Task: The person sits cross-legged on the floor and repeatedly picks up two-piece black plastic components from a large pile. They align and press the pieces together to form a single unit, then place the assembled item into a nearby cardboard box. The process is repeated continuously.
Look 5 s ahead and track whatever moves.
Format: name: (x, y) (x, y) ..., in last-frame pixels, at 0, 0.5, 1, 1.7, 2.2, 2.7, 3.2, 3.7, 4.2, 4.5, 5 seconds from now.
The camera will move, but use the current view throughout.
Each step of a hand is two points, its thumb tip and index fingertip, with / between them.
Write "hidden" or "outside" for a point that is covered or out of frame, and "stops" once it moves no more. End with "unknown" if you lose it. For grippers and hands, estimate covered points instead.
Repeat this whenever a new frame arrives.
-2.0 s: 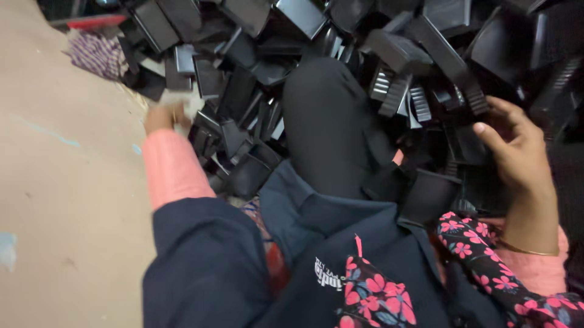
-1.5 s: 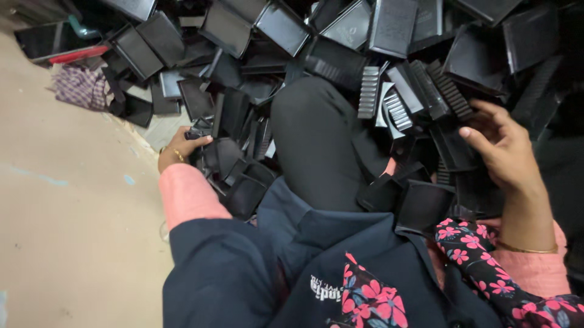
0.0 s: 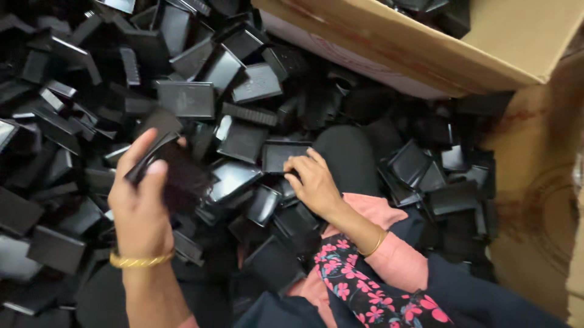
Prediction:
black plastic case half: (285, 157) (358, 170) (312, 189) (306, 210) hidden hidden hidden hidden hidden hidden hidden
black plastic tray half: hidden hidden hidden hidden (226, 168) (226, 168) (224, 164) (201, 226) (272, 219) (275, 212) (272, 211)
black ribbed plastic lid: hidden hidden hidden (295, 176) (295, 176) (295, 176) (295, 176) (298, 179) (300, 181) (297, 207) (297, 207)
left hand: (171, 161)/(161, 130) (180, 203)/(187, 155) (268, 170)/(284, 144) (286, 184)/(269, 202) (246, 207)/(239, 198) (262, 206)/(263, 193) (240, 178)/(241, 169) (165, 212)/(185, 177) (224, 199)/(255, 184) (241, 194)/(260, 172) (236, 188)/(256, 162)
right hand: (288, 178)/(287, 162) (360, 189)/(368, 162) (322, 225)/(321, 176) (327, 234)/(321, 216) (353, 145)/(343, 136) (286, 203)/(271, 183) (490, 297)/(498, 295) (290, 195)/(293, 151) (305, 207)/(316, 183) (307, 211)/(305, 178) (287, 231)/(286, 181)

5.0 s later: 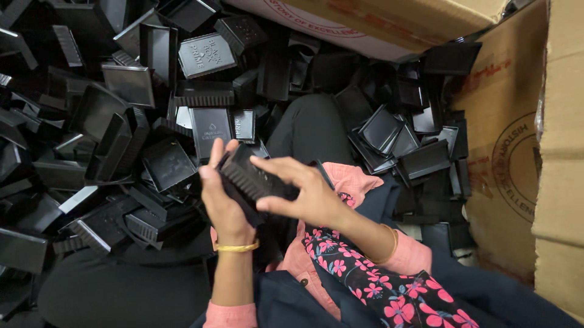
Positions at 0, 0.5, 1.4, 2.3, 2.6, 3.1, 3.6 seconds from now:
black plastic tray half: (245, 190) (243, 178) (267, 86) hidden hidden hidden hidden
black ribbed plastic lid: (255, 177) (252, 175) (254, 97) hidden hidden hidden hidden
black plastic tray half: hidden hidden hidden (208, 199) (251, 171) (266, 189) outside
black ribbed plastic lid: hidden hidden hidden (263, 119) (260, 156) (268, 181) outside
left hand: (204, 169)/(225, 142) (204, 164)/(224, 136) (236, 172)/(228, 161) (163, 190)/(186, 158) (203, 165)/(220, 141) (251, 165)/(246, 164) (209, 183)/(182, 169)
right hand: (261, 207)/(255, 158) (261, 209)/(257, 154) (313, 114)/(309, 111) (271, 146)/(267, 94) (269, 185)/(266, 135) (287, 187)/(272, 177) (342, 23)/(313, 26)

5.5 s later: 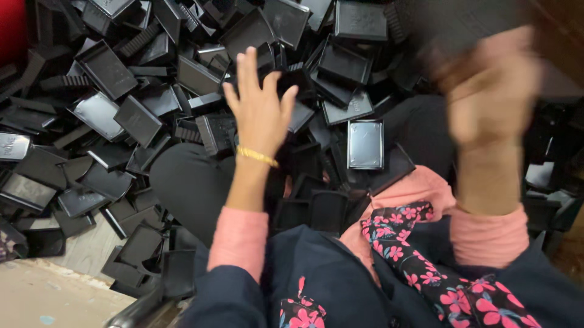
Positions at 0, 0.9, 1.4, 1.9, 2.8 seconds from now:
black plastic tray half: hidden (317, 159) (343, 134) (350, 125) hidden
black ribbed plastic lid: hidden (337, 140) (349, 131) (352, 120) hidden
left hand: (290, 95)/(271, 89) (287, 122)/(315, 110) (317, 111)/(323, 92) (325, 108)/(335, 94) (293, 100)/(287, 87)
right hand: (506, 42)/(482, 55) (342, 162)/(351, 136) (357, 158)/(356, 119) (359, 147)/(355, 117) (432, 89)/(426, 91)

